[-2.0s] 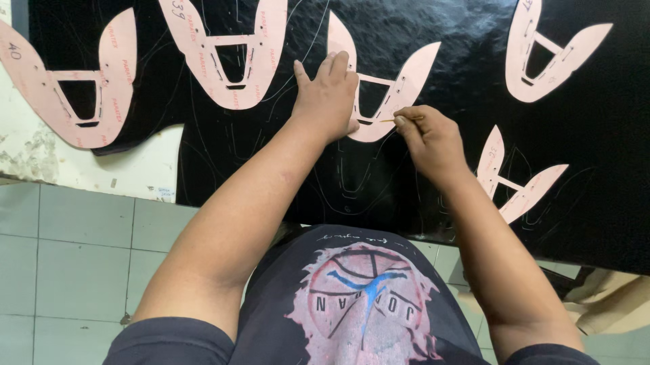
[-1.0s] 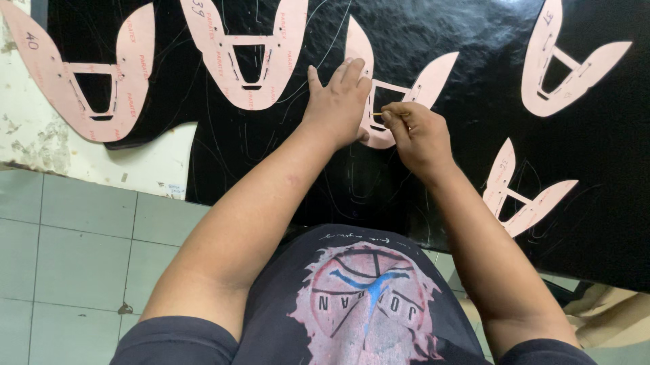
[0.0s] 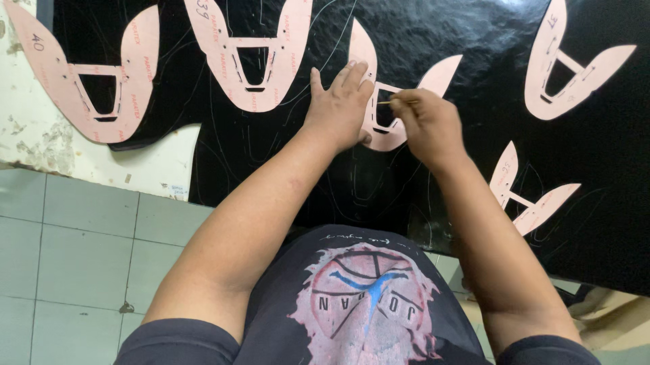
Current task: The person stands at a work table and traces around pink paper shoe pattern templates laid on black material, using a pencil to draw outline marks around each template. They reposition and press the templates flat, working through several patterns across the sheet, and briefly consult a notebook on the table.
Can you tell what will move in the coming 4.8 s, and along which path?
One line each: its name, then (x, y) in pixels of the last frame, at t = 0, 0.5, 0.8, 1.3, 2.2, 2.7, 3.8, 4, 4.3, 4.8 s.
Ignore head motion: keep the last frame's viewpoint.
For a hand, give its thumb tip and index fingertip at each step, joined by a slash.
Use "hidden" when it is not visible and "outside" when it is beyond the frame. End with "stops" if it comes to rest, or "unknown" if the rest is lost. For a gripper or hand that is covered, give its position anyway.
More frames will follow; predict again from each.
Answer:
pink shoe pattern template (size 38): (391, 88) (391, 88) (391, 88) (391, 88) (391, 88) (391, 88) (391, 88) (391, 88) (518, 124) (522, 169)
thin yellow marking pencil: (388, 102) (448, 125) (460, 123) (462, 132) (506, 106) (484, 107) (429, 57) (479, 69) (559, 161) (584, 207)
left hand: (366, 140)/(367, 86) (402, 143)/(409, 78) (410, 146)/(417, 84) (420, 158)/(436, 104) (424, 150)/(439, 98) (422, 143)/(425, 91) (406, 121)/(410, 62) (433, 137)/(437, 83) (489, 162)/(508, 139) (513, 202)/(511, 175)
right hand: (395, 103)/(396, 98) (451, 123)/(453, 121) (462, 123)/(464, 119) (460, 136)/(465, 133) (492, 102)/(488, 99) (481, 107)/(485, 103) (425, 49)/(425, 45) (472, 64)/(468, 62) (551, 156)/(539, 156) (570, 206)/(572, 201)

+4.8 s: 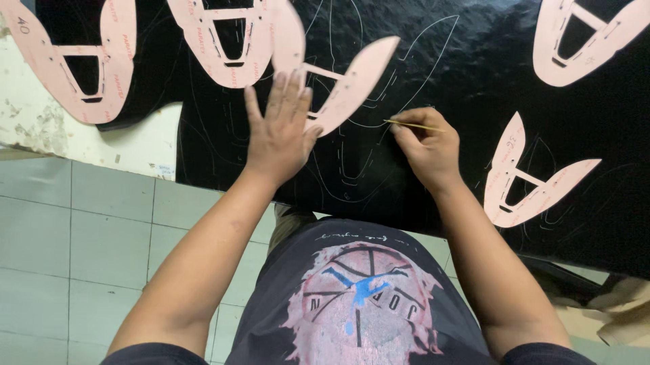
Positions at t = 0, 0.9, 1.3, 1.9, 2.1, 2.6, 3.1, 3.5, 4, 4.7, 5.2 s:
pink shoe pattern template (size 38): (323, 72) (382, 98) (350, 97) stops
pink shoe pattern template (size 37): (590, 18) (590, 18) (590, 18) (590, 18) (590, 18) (590, 18) (590, 18) outside outside outside outside
pink shoe pattern template (size 36): (529, 178) (529, 178) (529, 178) outside (631, 223) outside outside outside outside stops
thin yellow marking pencil: (414, 126) (496, 148) (644, 120) outside outside outside outside outside outside hidden hidden
left hand: (324, 125)/(310, 83) (419, 146)/(406, 113) (518, 107)/(508, 69) (600, 212)/(589, 182) (582, 224)/(575, 193) (625, 278)/(628, 251) outside outside outside outside outside
right hand: (394, 124)/(397, 117) (478, 147)/(479, 141) (647, 113)/(630, 114) outside outside outside outside outside outside outside outside

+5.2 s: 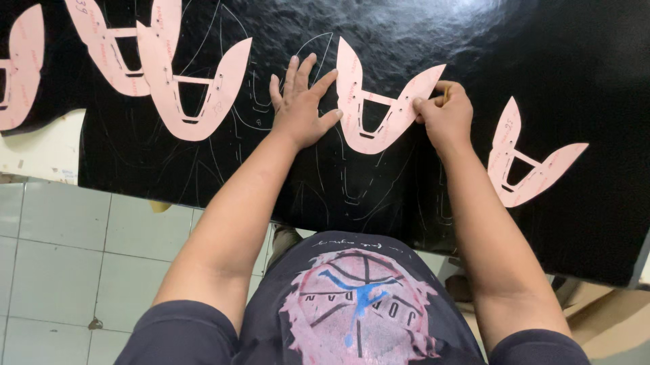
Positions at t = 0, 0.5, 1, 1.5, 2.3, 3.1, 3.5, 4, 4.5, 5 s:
pink shoe pattern template (size 37): (378, 98) (377, 85) (378, 83) (376, 80) (374, 79) (373, 85) (371, 83) (372, 81) (372, 78) (369, 75)
thin yellow marking pencil: hidden (447, 76) (450, 76) (449, 72) (448, 71) (442, 77) (442, 67) (442, 53) (442, 48) hidden
left hand: (343, 115)/(338, 71) (338, 108)/(336, 66) (341, 99)/(341, 56) (342, 95)/(340, 51) (342, 94)/(341, 50) (338, 110)/(350, 93) (353, 132)/(350, 92) (354, 124)/(342, 72) (355, 118)/(342, 65) (358, 118)/(342, 78)
right hand: (412, 92)/(425, 77) (416, 77)/(430, 54) (418, 89)/(440, 46) (416, 86)/(438, 41) (417, 86)/(443, 37) (412, 90)/(438, 41) (409, 47)/(401, 36) (411, 61)/(425, 32) (410, 56)/(428, 27) (341, 65)/(342, 66)

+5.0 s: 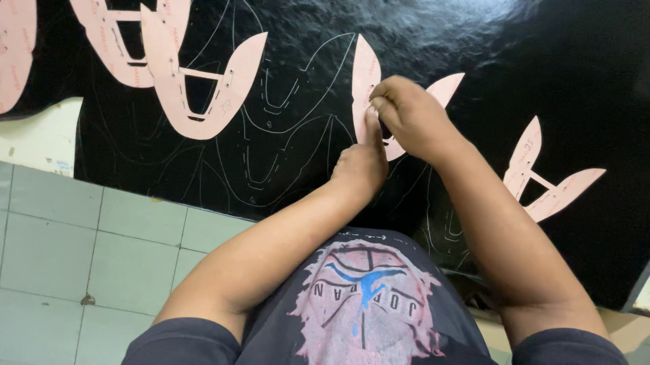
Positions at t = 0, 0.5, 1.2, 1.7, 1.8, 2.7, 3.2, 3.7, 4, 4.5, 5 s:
thin yellow marking pencil: hidden hidden hidden (371, 40) (381, 58) (385, 104) (418, 104) (433, 93) (434, 90) (487, 58) (445, 116)
left hand: (382, 147)/(368, 104) (381, 143)/(369, 122) (372, 125)/(377, 117) (370, 125)/(375, 113) (370, 126)/(376, 113) (369, 145)/(372, 110) (368, 131)/(379, 105) (376, 126)/(397, 93) (377, 127)/(399, 91) (383, 128)/(411, 100) (381, 126)/(412, 99)
right hand: (374, 101)/(373, 100) (352, 108)/(346, 106) outside (358, 20)/(361, 19) (369, 43)/(373, 41) (387, 112)/(387, 105) (414, 106)/(418, 105) (426, 90)/(427, 91) (429, 84)/(434, 85) (484, 45)/(483, 46) (446, 114)/(449, 112)

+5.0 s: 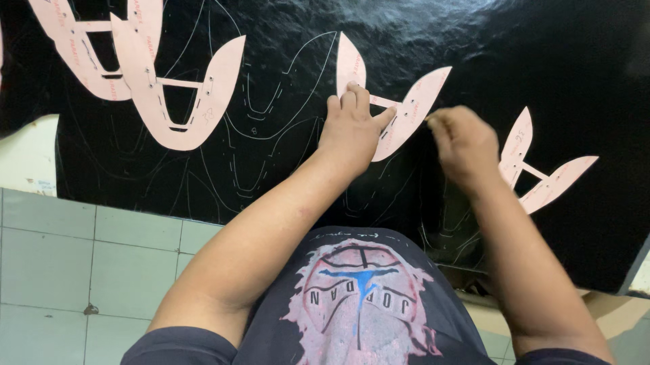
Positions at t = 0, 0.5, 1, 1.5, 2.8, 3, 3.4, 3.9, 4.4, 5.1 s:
thin yellow marking pencil: (429, 121) (386, 163) (437, 110) (395, 160) (394, 166) (389, 168) (372, 168) (384, 170) (353, 153) (363, 166)
left hand: (367, 132)/(396, 104) (359, 151)/(358, 107) (359, 152)/(358, 107) (359, 154)/(359, 108) (362, 156)/(363, 107) (360, 151)/(361, 112) (354, 140)/(362, 113) (352, 143)/(358, 116) (350, 133)/(359, 115) (352, 141)/(356, 115)
right hand: (429, 119)/(432, 116) (385, 169)/(386, 163) (439, 110)/(438, 112) (396, 162)/(398, 159) (396, 167)/(397, 164) (391, 171)/(393, 167) (375, 174)/(375, 168) (385, 174)/(385, 168) (359, 162)/(356, 156) (364, 168)/(364, 163)

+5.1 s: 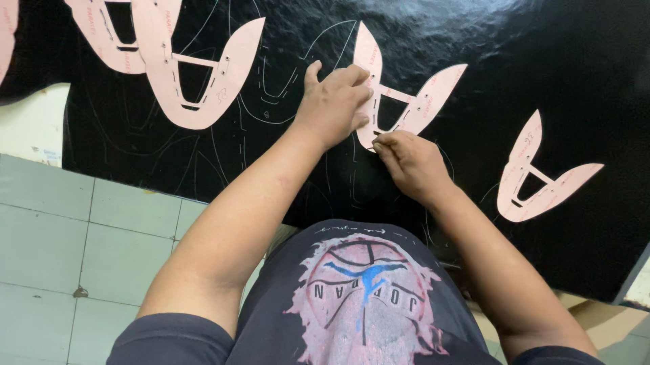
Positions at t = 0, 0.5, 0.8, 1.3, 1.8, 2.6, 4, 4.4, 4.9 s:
thin yellow marking pencil: (375, 146) (381, 148) (366, 141) (392, 148) (386, 153) (374, 147) (371, 159) (369, 170) (368, 180)
left hand: (366, 121)/(372, 95) (361, 123)/(366, 100) (360, 122)/(363, 98) (364, 140)/(361, 99) (367, 138)/(366, 97) (360, 119)/(369, 96) (362, 124)/(366, 89) stops
right hand: (376, 148)/(377, 143) (377, 149)/(379, 146) (363, 144)/(364, 139) (398, 143)/(399, 139) (388, 153)/(389, 150) (372, 149)/(374, 144) (383, 165)/(378, 157) (380, 176)/(378, 169) (371, 177)/(371, 174)

